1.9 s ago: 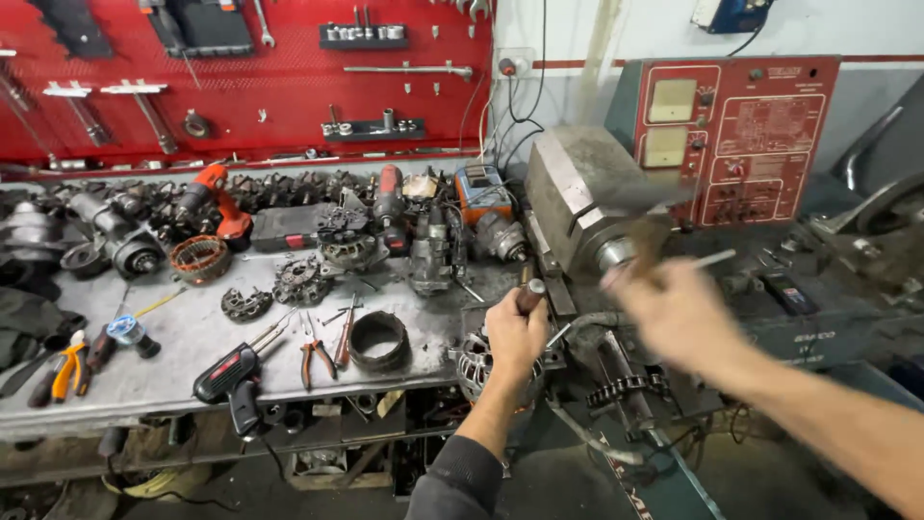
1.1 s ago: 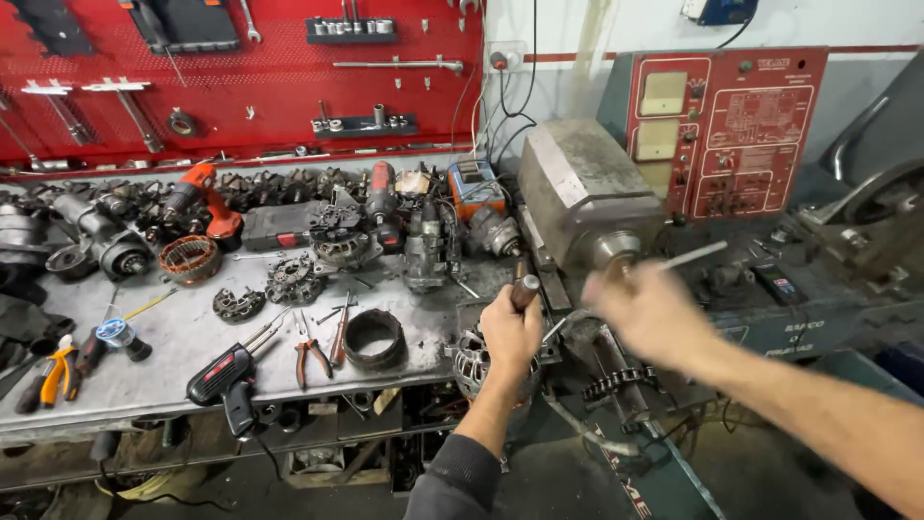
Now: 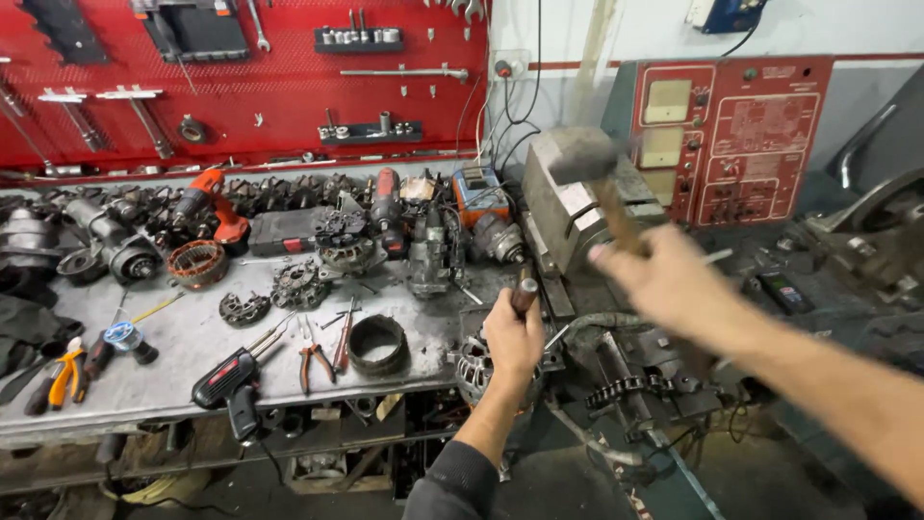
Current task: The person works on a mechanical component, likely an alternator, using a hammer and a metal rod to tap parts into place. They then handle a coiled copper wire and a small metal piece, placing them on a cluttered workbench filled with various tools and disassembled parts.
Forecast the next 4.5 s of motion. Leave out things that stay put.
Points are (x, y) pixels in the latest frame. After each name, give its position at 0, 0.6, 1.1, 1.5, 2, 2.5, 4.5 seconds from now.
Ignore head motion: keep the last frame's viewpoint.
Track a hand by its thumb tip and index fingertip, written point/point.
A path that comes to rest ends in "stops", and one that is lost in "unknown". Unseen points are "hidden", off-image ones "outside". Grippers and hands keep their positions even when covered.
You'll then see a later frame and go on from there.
wooden-handled hammer: (614, 214) (680, 342) (539, 304) (515, 297) (529, 314) (529, 314) hidden
brown-handled flat screwdriver: (524, 296) (471, 280) (416, 312) (435, 335) (430, 346) (430, 346) hidden
alternator housing with copper stator: (482, 373) (482, 373) (482, 373) (482, 373) (482, 373) (469, 404) outside
left hand: (532, 295)/(520, 306) (494, 262)/(485, 274) (427, 287)/(418, 284) (445, 321)/(434, 316) (456, 330)/(460, 326) (379, 386)/(436, 351) outside
right hand: (584, 284)/(616, 306) (659, 368)/(703, 391) (548, 306)/(563, 302) (519, 291)/(531, 285) (559, 332)/(535, 328) (499, 329)/(479, 338) outside

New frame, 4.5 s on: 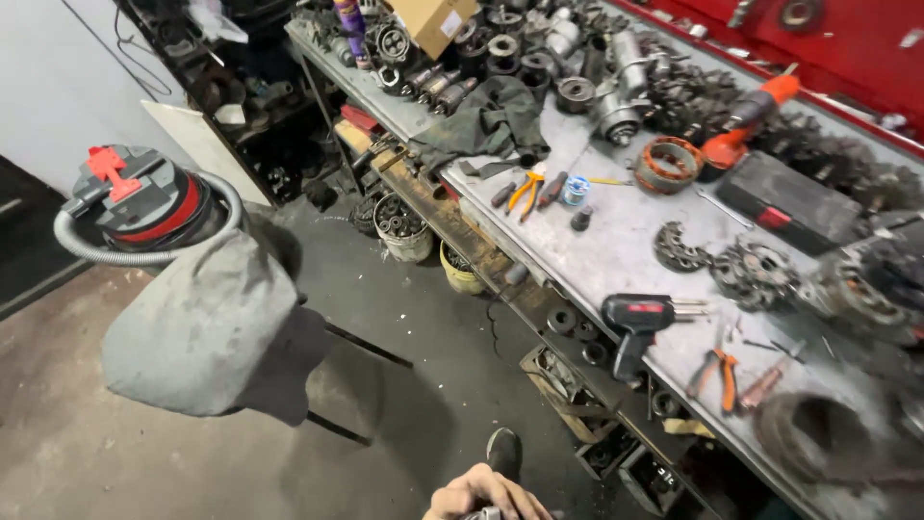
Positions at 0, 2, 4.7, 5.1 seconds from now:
alternator housing with copper stator: (488, 514) (481, 222) (459, 229) (451, 214)
left hand: (462, 495)/(508, 514) (452, 189)/(488, 197) (484, 164)/(497, 194) (476, 147)/(494, 188)
right hand: (524, 501)/(541, 509) (591, 212)/(589, 208) unknown

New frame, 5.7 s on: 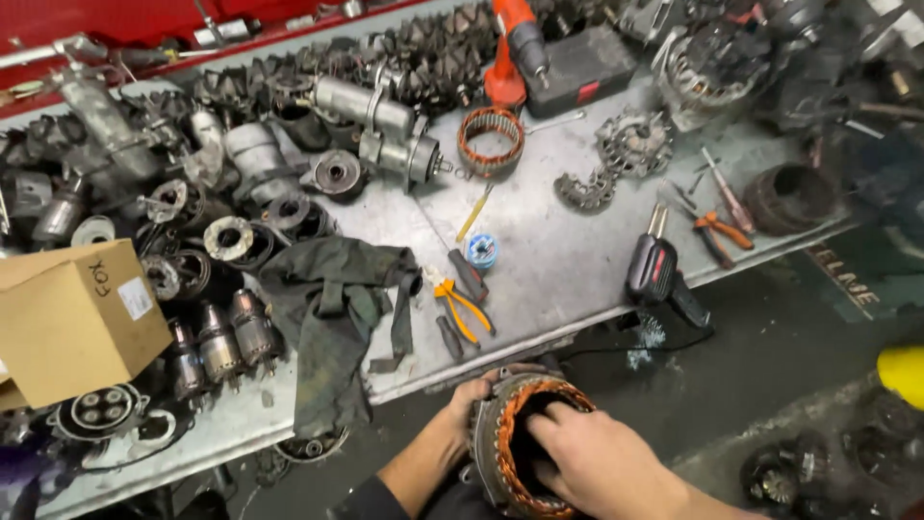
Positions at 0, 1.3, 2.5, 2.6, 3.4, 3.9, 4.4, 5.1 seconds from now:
left hand: (485, 387)/(541, 372) (458, 398)/(530, 385) (459, 413)/(528, 386) (462, 412)/(529, 386) (459, 403)/(523, 383) (526, 431)/(503, 374) (507, 417)/(502, 396) (510, 478)/(497, 394)
right hand: (547, 473)/(539, 436) (553, 475)/(539, 439) (544, 455)/(538, 446) (544, 457)/(542, 449) (558, 426)/(569, 361) (558, 423)/(541, 366) (534, 425)/(519, 387) (539, 465)/(510, 403)

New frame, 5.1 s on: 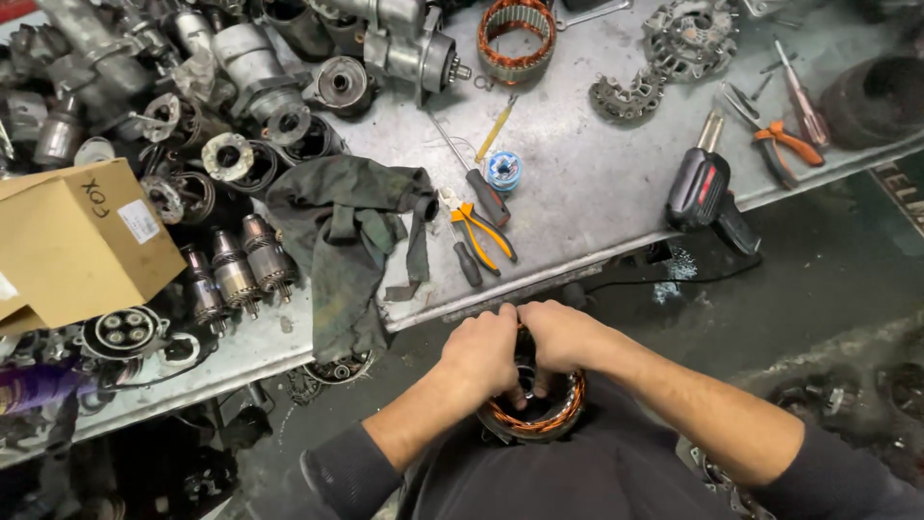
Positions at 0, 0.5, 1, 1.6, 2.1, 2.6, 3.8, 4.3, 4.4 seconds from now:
alternator housing with copper stator: (531, 387) (531, 392) (533, 392) (536, 397) (539, 392) (543, 402) (615, 250) (568, 191) (569, 184)
left hand: (516, 407)/(504, 326) (513, 384)/(502, 329) (508, 368)/(501, 342) (517, 371)/(501, 339) (516, 363)/(512, 317) (520, 370)/(516, 321) (564, 193)/(559, 191) (529, 159)/(533, 146) (533, 146)/(539, 133)
right hand: (545, 395)/(517, 334) (538, 381)/(517, 326) (537, 383)/(520, 327) (541, 378)/(530, 333) (541, 366)/(526, 320) (548, 367)/(533, 332) (680, 219)/(635, 211) (588, 228)/(627, 183) (574, 246)/(619, 201)

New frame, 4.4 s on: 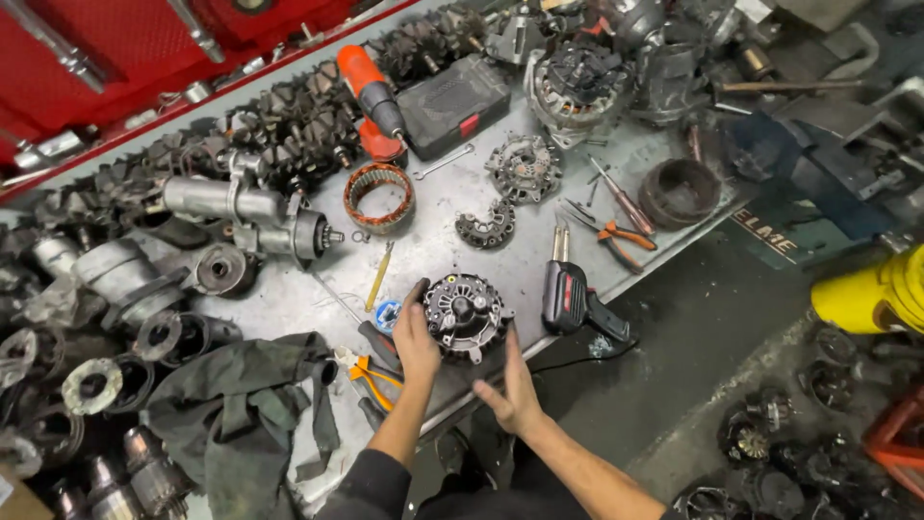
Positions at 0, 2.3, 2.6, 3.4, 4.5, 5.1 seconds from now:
alternator housing with copper stator: (465, 316) (502, 303) stops
steel vise jaw plate: hidden (834, 217) (834, 217) (834, 217) (839, 223) (808, 238)
left hand: (415, 303)/(421, 285) (731, 200)/(721, 203) (718, 196)/(708, 200) (845, 157)/(830, 157) (871, 198)/(840, 203) (840, 220)/(831, 224)
right hand: (478, 385)/(511, 325) (826, 472)/(796, 462) (876, 368)/(857, 372) (898, 178)/(890, 177) (878, 175)/(867, 173) (909, 183)/(893, 186)

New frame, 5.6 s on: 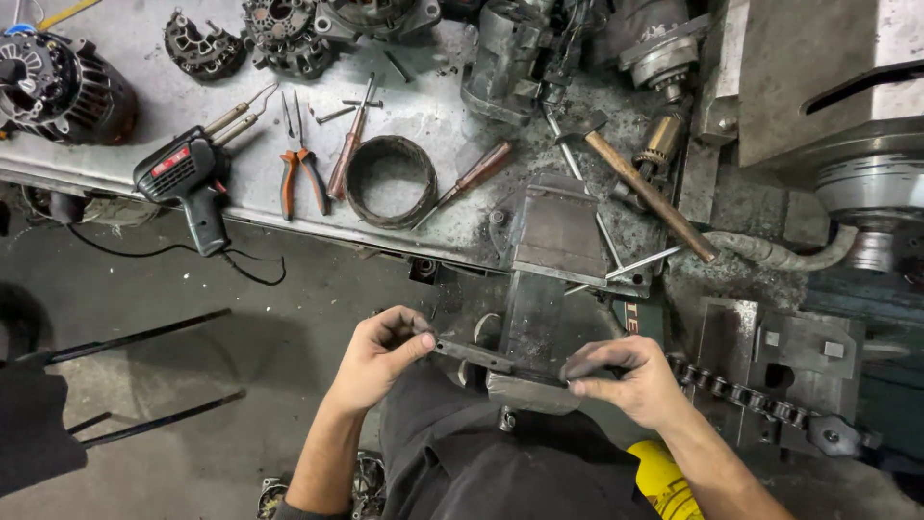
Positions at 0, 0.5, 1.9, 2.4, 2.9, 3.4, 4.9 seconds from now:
steel vise jaw plate: (471, 354) (514, 365) (546, 388) (543, 393) (533, 396) (534, 386) (559, 371)
slim red-handled screwdriver: (348, 144) (348, 144) (348, 144) (348, 144) (348, 144) (348, 144) (529, 230)
left hand: (430, 339)/(427, 335) (472, 361)/(469, 349) (514, 390)/(500, 377) (507, 397)/(498, 383) (491, 390)/(490, 382) (497, 389)/(495, 373) (502, 231)/(490, 204)
right hand: (574, 392)/(569, 378) (582, 368)/(578, 353) (568, 386)/(561, 372) (575, 393)/(564, 388) (566, 396)/(553, 389) (573, 400)/(563, 385) (620, 308)/(620, 261)

